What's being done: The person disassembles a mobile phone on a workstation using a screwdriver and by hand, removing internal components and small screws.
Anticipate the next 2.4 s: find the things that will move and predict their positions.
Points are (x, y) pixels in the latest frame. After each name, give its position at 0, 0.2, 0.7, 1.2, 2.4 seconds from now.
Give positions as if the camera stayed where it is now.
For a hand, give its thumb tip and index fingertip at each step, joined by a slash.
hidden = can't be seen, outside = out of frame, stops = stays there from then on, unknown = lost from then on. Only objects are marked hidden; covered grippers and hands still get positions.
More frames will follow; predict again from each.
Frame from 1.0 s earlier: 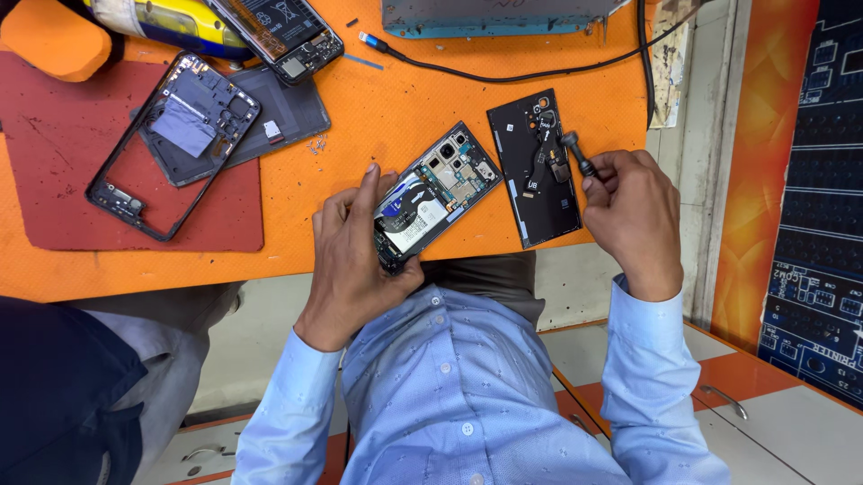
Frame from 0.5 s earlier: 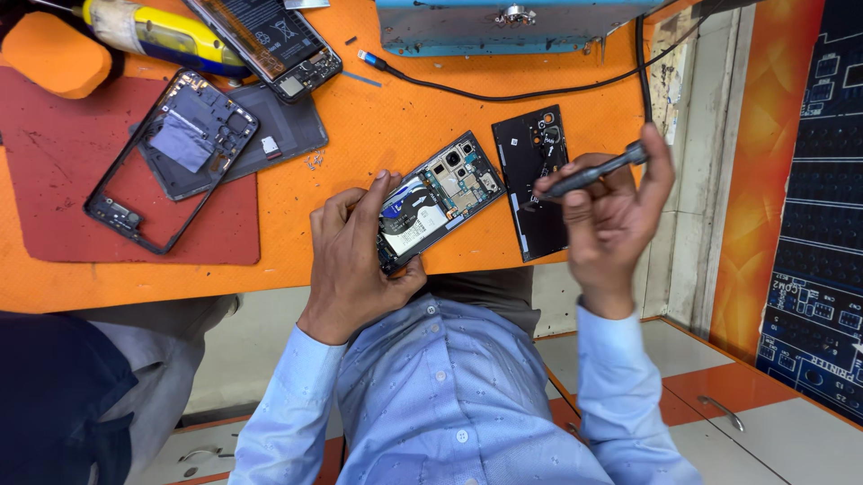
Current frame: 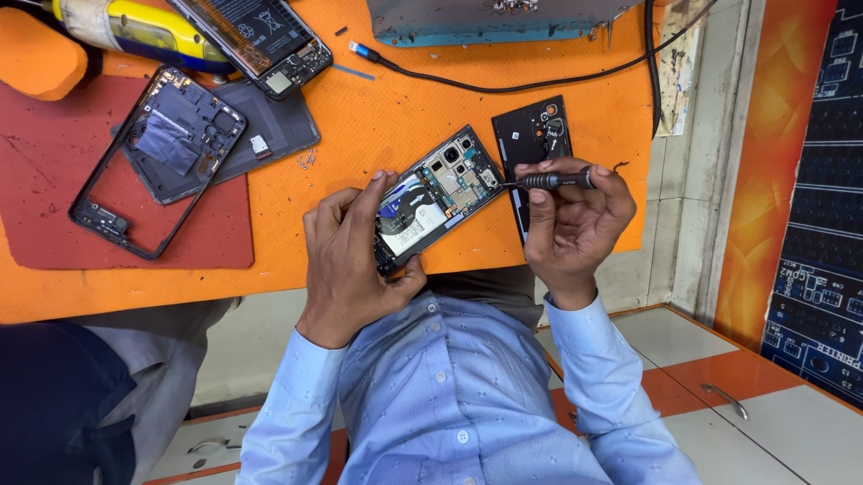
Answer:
small dark precision screwdriver: (553, 181) (536, 185) (545, 189) (535, 235) hidden
left hand: (410, 260)/(381, 173) (410, 259)/(380, 171) (409, 261)/(382, 172) (409, 258)/(380, 181) (335, 327)/(308, 335)
right hand: (536, 189)/(594, 169) (531, 188)/(586, 169) (540, 188)/(573, 186) (514, 219)/(504, 220) (648, 294)/(643, 312)

